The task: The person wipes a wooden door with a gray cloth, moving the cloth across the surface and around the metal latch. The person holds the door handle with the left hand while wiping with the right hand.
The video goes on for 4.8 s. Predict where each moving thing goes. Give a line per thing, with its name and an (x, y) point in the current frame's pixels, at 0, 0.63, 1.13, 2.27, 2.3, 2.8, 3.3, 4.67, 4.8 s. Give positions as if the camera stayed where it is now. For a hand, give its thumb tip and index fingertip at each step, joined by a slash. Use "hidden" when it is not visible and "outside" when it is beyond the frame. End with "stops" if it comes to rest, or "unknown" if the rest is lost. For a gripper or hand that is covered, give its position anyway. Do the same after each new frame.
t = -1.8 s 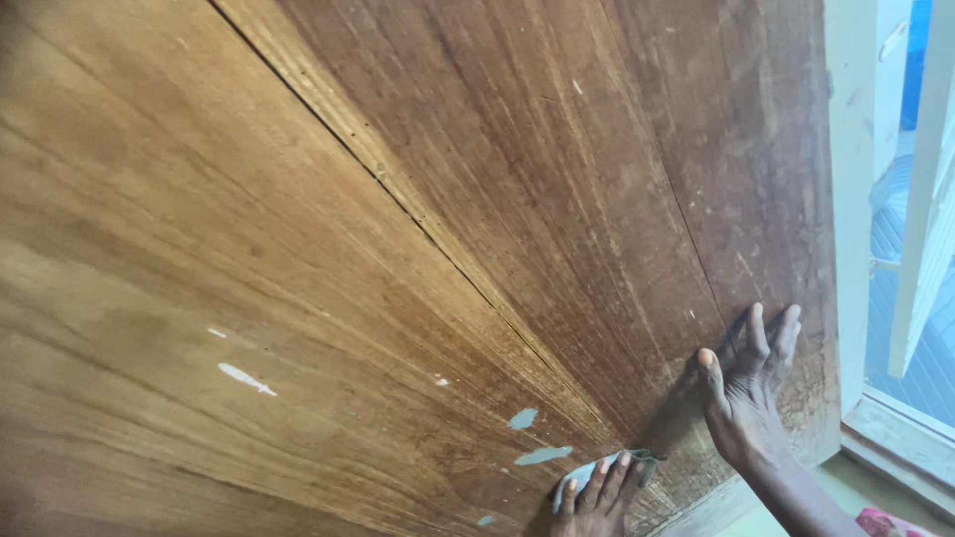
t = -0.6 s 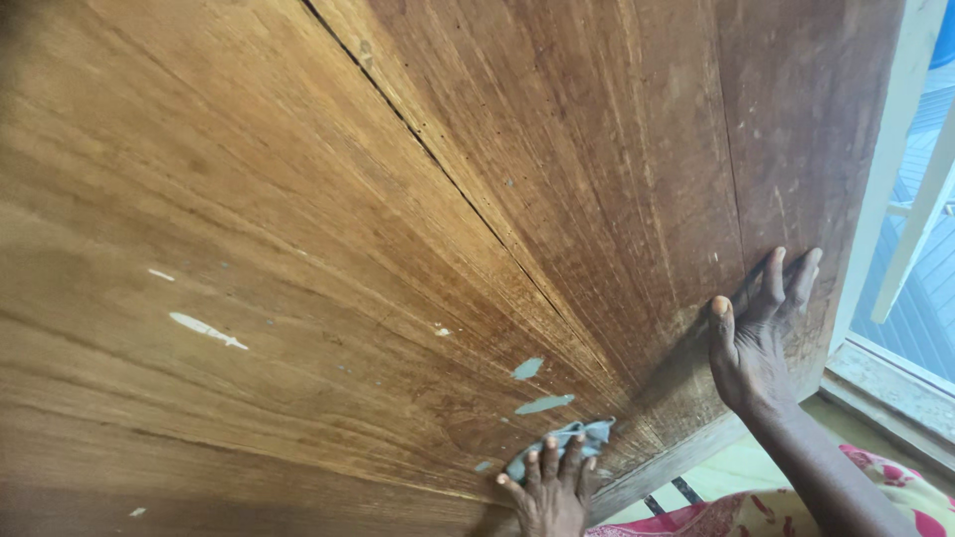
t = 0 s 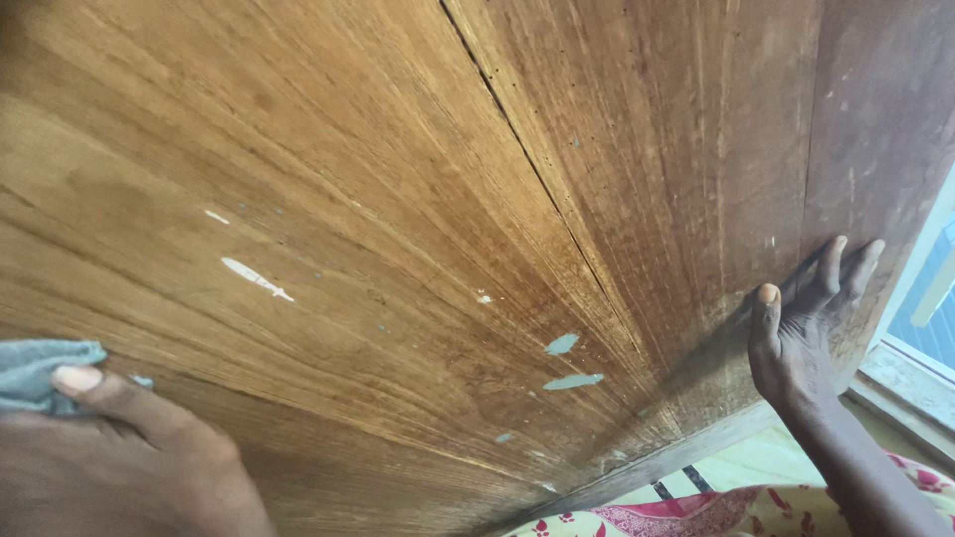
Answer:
gray cloth: (42, 379) (549, 408) (456, 177) (636, 39) (647, 99) (722, 140) outside (476, 177) (598, 314)
left hand: (258, 367)/(94, 394) (583, 430)/(570, 399) (512, 221)/(408, 161) (707, 173)/(680, 54) (711, 201)/(685, 93) (769, 216)/(837, 93) outside (586, 272)/(546, 211) (653, 349)/(652, 303)
right hand: (763, 292)/(845, 241) (750, 289)/(831, 241) (761, 297)/(853, 252) (823, 297)/(852, 248) (833, 297)/(857, 247) (901, 287)/(892, 266) outside/(928, 275) (895, 276)/(909, 253) (894, 274)/(909, 252)

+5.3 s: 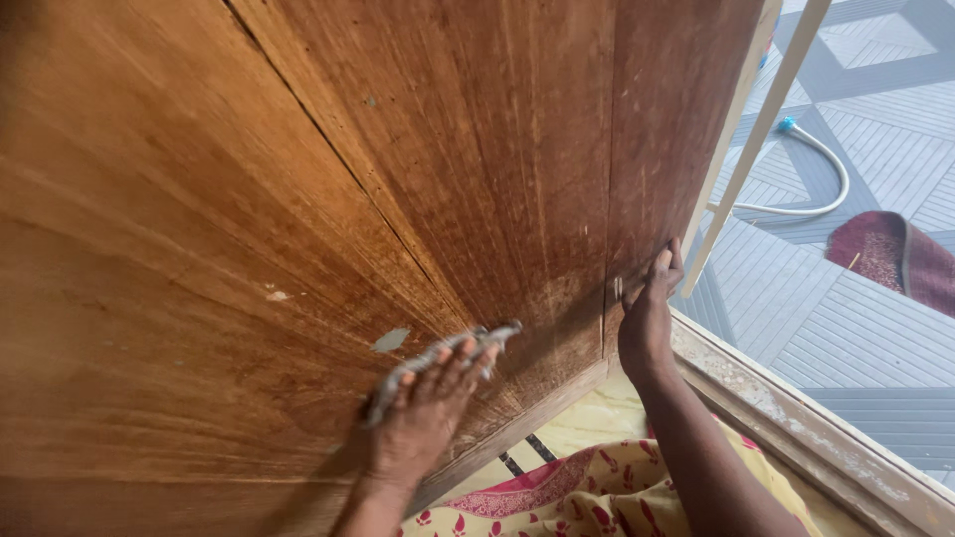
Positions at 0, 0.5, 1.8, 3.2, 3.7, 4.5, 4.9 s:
gray cloth: (440, 362) (9, 272) hidden (436, 452) (484, 400) (459, 449) (467, 448)
left hand: (455, 386)/(485, 358) (156, 326)/outside unknown
right hand: (668, 259)/(677, 239) (672, 262)/(683, 243) (654, 259)/(674, 236) (448, 485)/(430, 429) (550, 304)/(548, 305) (501, 346)/(501, 357) (474, 404)/(471, 397)

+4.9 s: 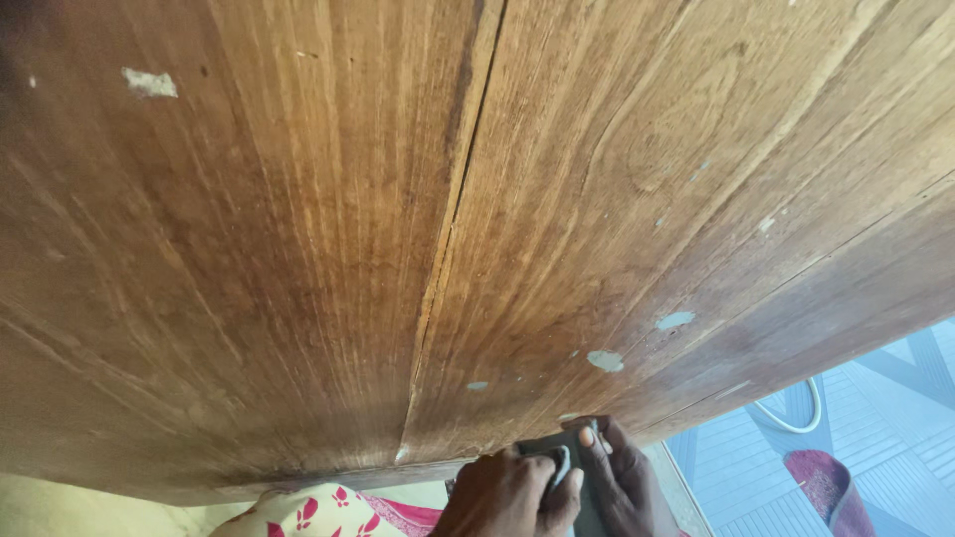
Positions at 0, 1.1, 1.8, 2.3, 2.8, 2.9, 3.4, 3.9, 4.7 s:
gray cloth: (567, 470) (580, 315) (547, 128) (475, 55) outside outside (649, 409) outside (653, 257)
left hand: (581, 478)/(546, 481) (478, 402)/(425, 323) (403, 426)/(343, 332) (349, 433)/(299, 327) (391, 394)/(348, 305) (401, 385)/(352, 304) (408, 382)/(357, 304) (397, 387)/(345, 307) (317, 415)/(277, 325)
right hand: (582, 435)/(567, 427) (539, 388)/(517, 356) (493, 250)/(432, 217) (468, 228)/(412, 155) outside outside (611, 408)/(673, 389) outside (560, 335)/(626, 264)

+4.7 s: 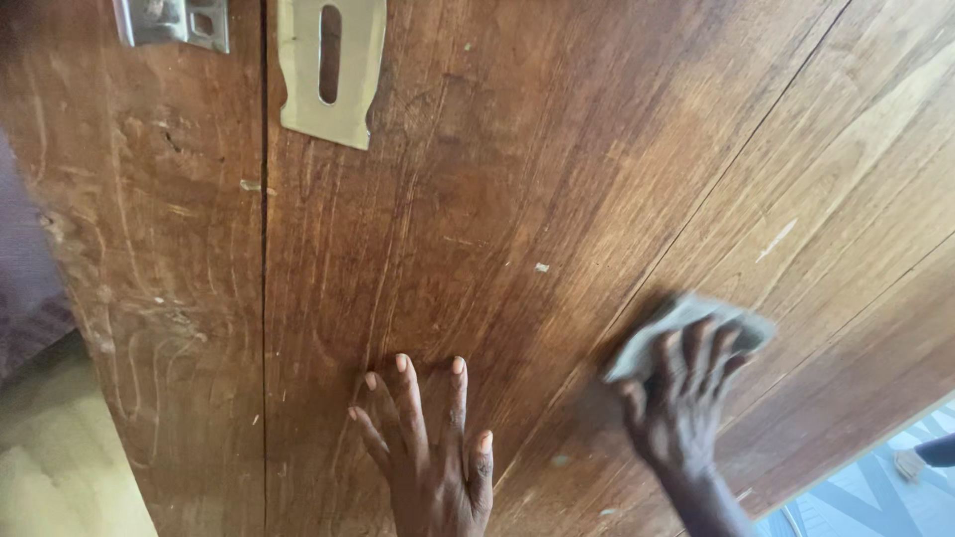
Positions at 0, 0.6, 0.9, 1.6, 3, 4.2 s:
gray cloth: (689, 337) (393, 262) (482, 409) (695, 425) (729, 421) (705, 153)
left hand: (487, 433)/(454, 367) (451, 460)/(390, 385) (502, 444)/(451, 375) (604, 453)/(605, 409) (584, 470)/(567, 416) (695, 219)/(702, 132)
right hand: (622, 393)/(671, 341) (383, 367)/(375, 285) (485, 463)/(472, 419) (637, 446)/(686, 425) (688, 451)/(717, 422) (600, 455)/(634, 421)

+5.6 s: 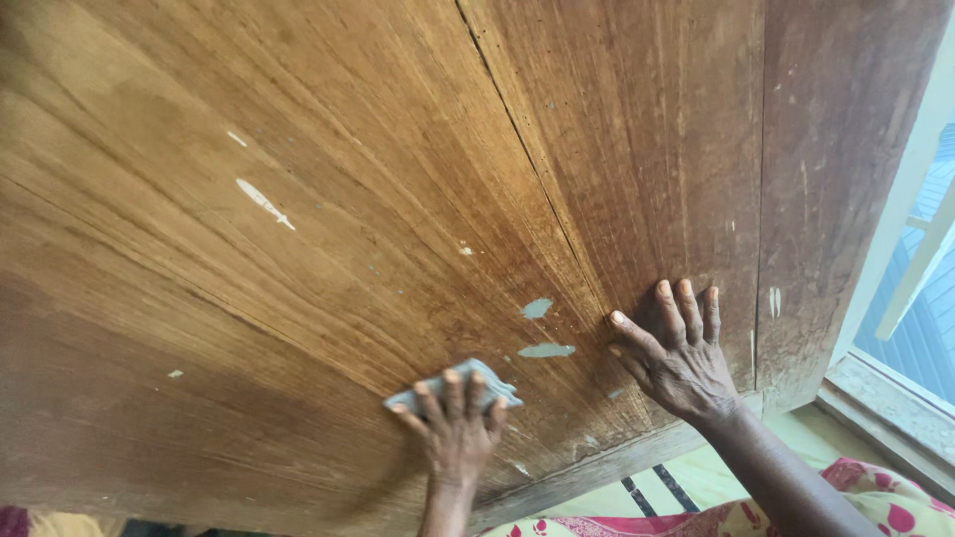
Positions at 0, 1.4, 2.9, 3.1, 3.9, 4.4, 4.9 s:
gray cloth: (454, 392) (519, 401) (738, 297) (769, 334) (782, 331) (594, 372) (792, 258)
left hand: (500, 407)/(468, 378) (543, 425)/(522, 407) (511, 398)/(458, 388) (513, 398)/(459, 387) (520, 401)/(469, 386) (525, 403)/(476, 386) (526, 405)/(479, 385)
right hand: (617, 359)/(614, 317) (557, 449)/(516, 433) (690, 329)/(738, 291) (786, 306)/(821, 294) (843, 288)/(801, 293) (581, 435)/(563, 388) (748, 283)/(824, 233)

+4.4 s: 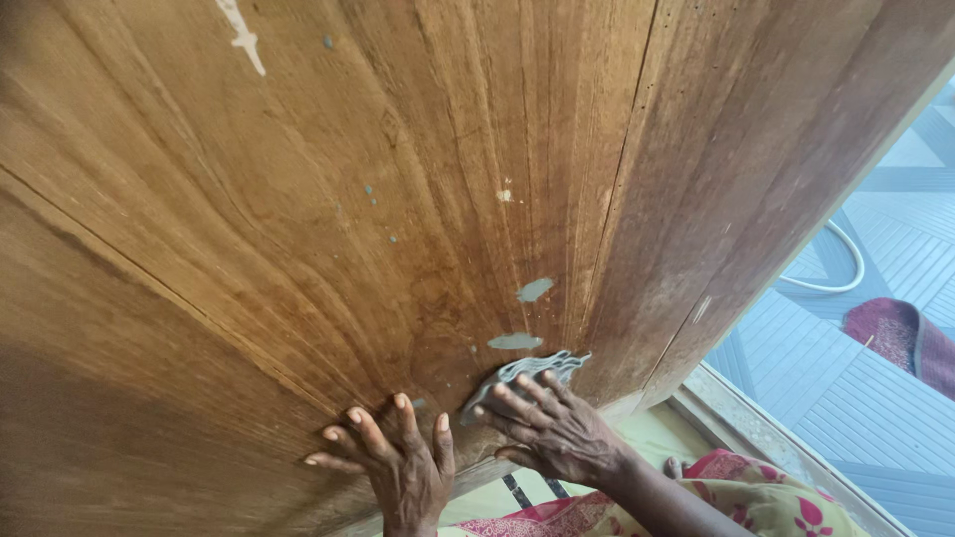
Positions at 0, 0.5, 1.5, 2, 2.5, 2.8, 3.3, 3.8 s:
gray cloth: (522, 380) (736, 274) (605, 313) (360, 413) (468, 399) (323, 415) (440, 392) (568, 333)
left hand: (448, 417)/(398, 399) (449, 419)/(403, 397) (490, 444)/(454, 416) (413, 439)/(362, 413) (501, 433)/(477, 391) (386, 430)/(315, 409) (481, 432)/(444, 396) (475, 429)/(457, 393)
right hand: (504, 451)/(489, 399) (702, 295)/(755, 255) (567, 377)/(600, 305) (576, 352)/(605, 313) (565, 355)/(601, 304) (568, 356)/(601, 305) (548, 383)/(555, 360) (553, 381)/(549, 348)

